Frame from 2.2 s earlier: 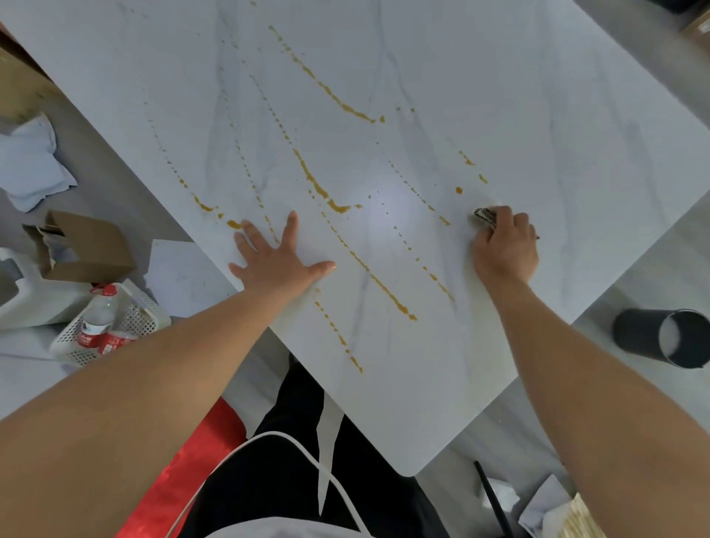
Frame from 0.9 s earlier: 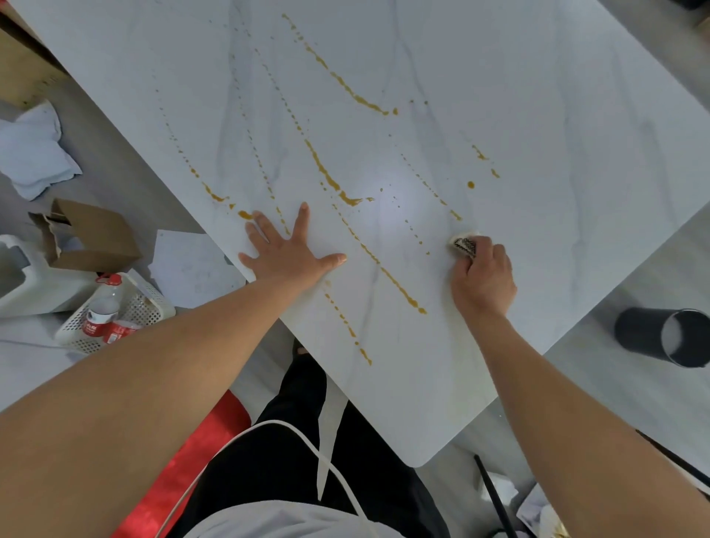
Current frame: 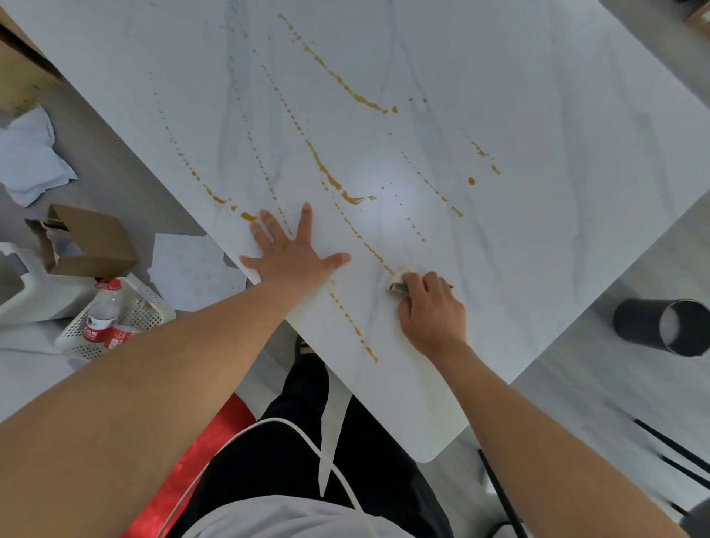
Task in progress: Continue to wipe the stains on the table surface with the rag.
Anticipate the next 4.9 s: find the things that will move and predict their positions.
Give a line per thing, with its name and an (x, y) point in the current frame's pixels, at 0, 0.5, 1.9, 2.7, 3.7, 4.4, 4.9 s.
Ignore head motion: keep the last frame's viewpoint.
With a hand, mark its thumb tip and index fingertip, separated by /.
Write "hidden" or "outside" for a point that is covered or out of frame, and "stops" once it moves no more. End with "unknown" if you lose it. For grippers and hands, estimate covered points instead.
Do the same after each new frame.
beige rag with dark stripes: (399, 288) (402, 280) (337, 357) (479, 258) (468, 179) (439, 204) (418, 218)
left hand: (351, 252)/(302, 204) (341, 260)/(303, 203) (276, 266)/(267, 196) (250, 260)/(241, 163) stops
right hand: (412, 299)/(411, 288) (413, 298)/(412, 284) (340, 358)/(333, 358) (486, 245)/(493, 243) (480, 194)/(476, 177) (452, 216)/(451, 204) (433, 230)/(431, 219)

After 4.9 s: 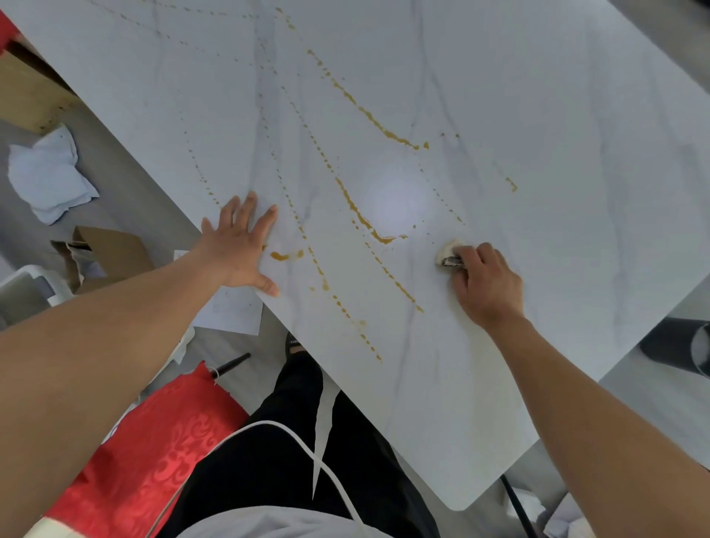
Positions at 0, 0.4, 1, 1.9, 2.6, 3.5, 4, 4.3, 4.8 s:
beige rag with dark stripes: (450, 257) (438, 262) (423, 273) (360, 323) (373, 324) (310, 369) (509, 241) (532, 176) (462, 208)
left hand: (283, 298)/(273, 203) (282, 298)/(273, 203) (280, 297)/(271, 203) (281, 298)/(271, 205) (279, 298)/(270, 205) (277, 300)/(270, 207) (258, 259)/(251, 165) stops
right hand: (467, 270)/(463, 258) (451, 276)/(450, 263) (428, 291)/(432, 280) (371, 341)/(372, 331) (375, 341)/(380, 324) (316, 360)/(313, 358) (518, 220)/(525, 227) (544, 173)/(543, 164) (469, 225)/(474, 210)

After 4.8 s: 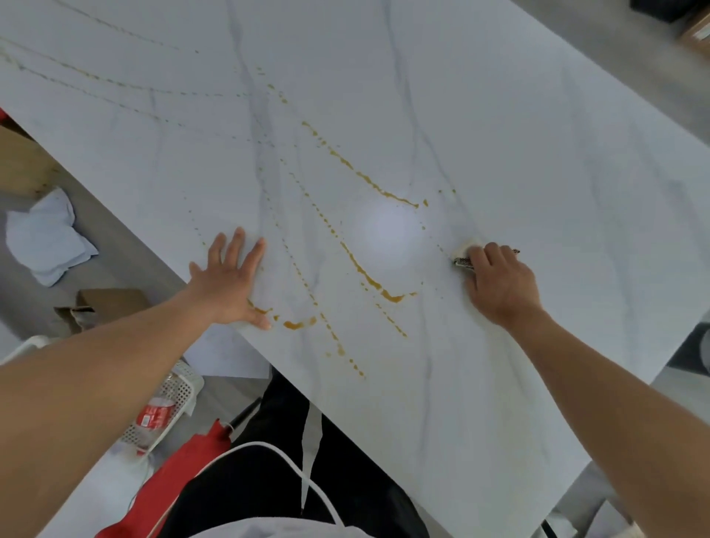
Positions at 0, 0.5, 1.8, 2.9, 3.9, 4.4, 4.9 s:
beige rag with dark stripes: (466, 260) (450, 263) (413, 294) (406, 296) (362, 336) (354, 345) (359, 343)
right hand: (475, 277)/(478, 262) (468, 280)/(466, 264) (427, 310)/(425, 295) (411, 320)/(415, 303) (374, 360)/(374, 341) (366, 365)/(365, 349) (364, 370)/(367, 352)

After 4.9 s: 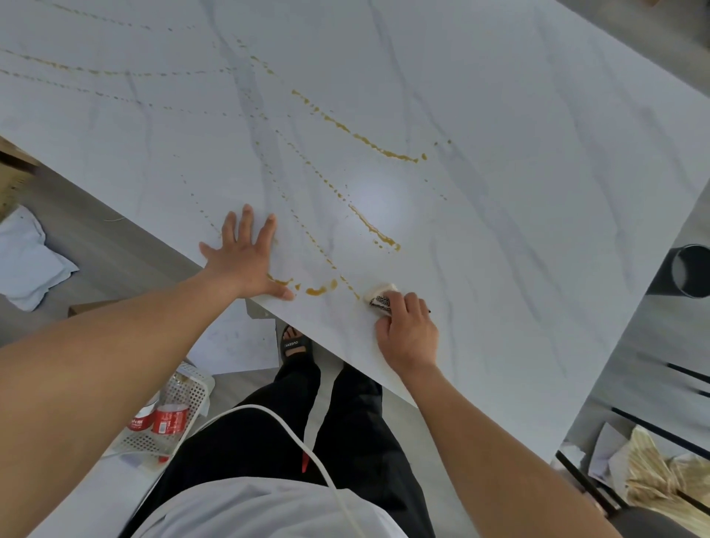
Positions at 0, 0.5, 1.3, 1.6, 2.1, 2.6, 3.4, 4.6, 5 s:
beige rag with dark stripes: (382, 298) (375, 301) (321, 371) (420, 305) (495, 148) (432, 184) (406, 202) (396, 206) (385, 217)
left hand: (298, 301)/(270, 216) (296, 301)/(269, 215) (294, 302)/(269, 215) (294, 297)/(269, 217) (252, 277)/(233, 186) stops
right hand: (391, 322)/(391, 306) (389, 322)/(386, 306) (330, 371)/(322, 358) (420, 309)/(427, 301) (508, 150)/(505, 139) (444, 199)/(443, 185) (417, 218)/(417, 205) (400, 224)/(405, 214) (392, 237)/(395, 224)

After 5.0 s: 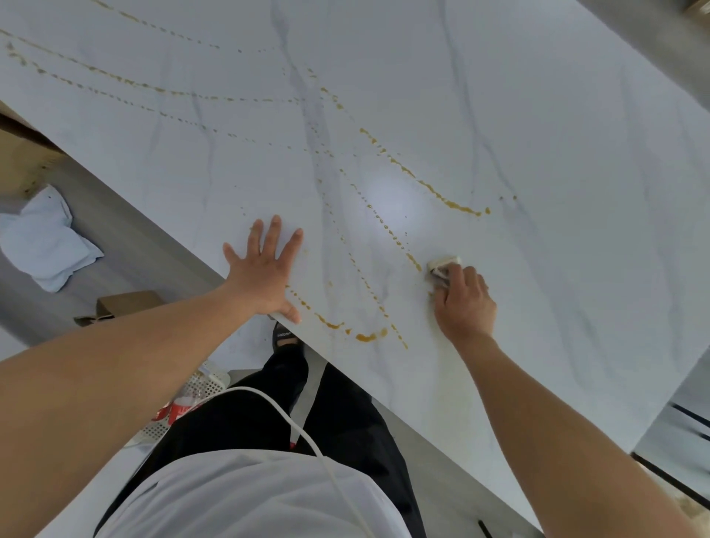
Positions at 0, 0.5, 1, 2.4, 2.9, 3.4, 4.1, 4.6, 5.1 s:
beige rag with dark stripes: (442, 270) (408, 298) (414, 292) (377, 326) (344, 368) (389, 373) (552, 215) (531, 176) (513, 188)
left hand: (303, 324)/(295, 227) (302, 323)/(295, 228) (302, 323)/(295, 229) (301, 325)/(294, 232) (300, 327)/(295, 232) (291, 319)/(287, 225) (246, 283)/(286, 189) stops
right hand: (447, 291)/(451, 277) (420, 314)/(420, 304) (422, 312)/(422, 299) (382, 346)/(386, 337) (352, 387)/(353, 377) (392, 365)/(396, 365) (563, 219)/(558, 210) (528, 198)/(540, 178) (520, 206)/(522, 196)

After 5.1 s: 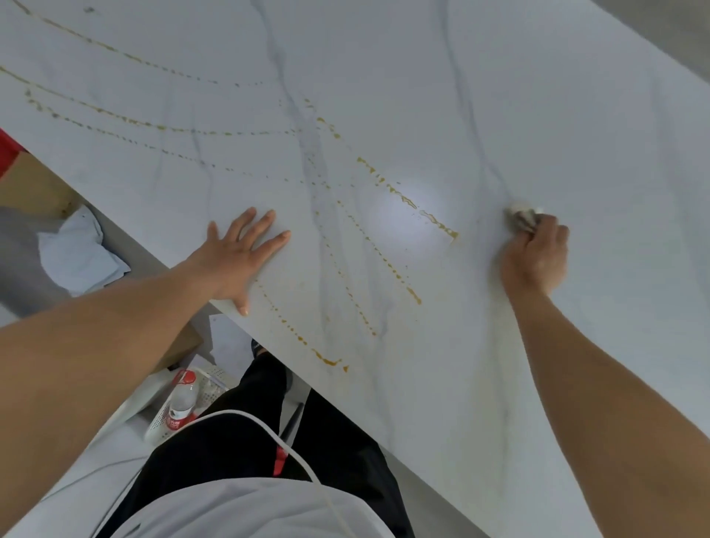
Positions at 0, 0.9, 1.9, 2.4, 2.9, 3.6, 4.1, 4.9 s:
beige rag with dark stripes: (525, 217) (412, 277) (398, 291) (387, 295) (368, 314) (322, 371) (319, 369) (306, 387)
right hand: (531, 237)/(535, 225) (426, 294)/(426, 282) (411, 309)/(407, 295) (395, 315)/(396, 301) (381, 334)/(378, 320) (339, 399)/(332, 381) (330, 386)/(330, 374) (314, 400)/(307, 392)

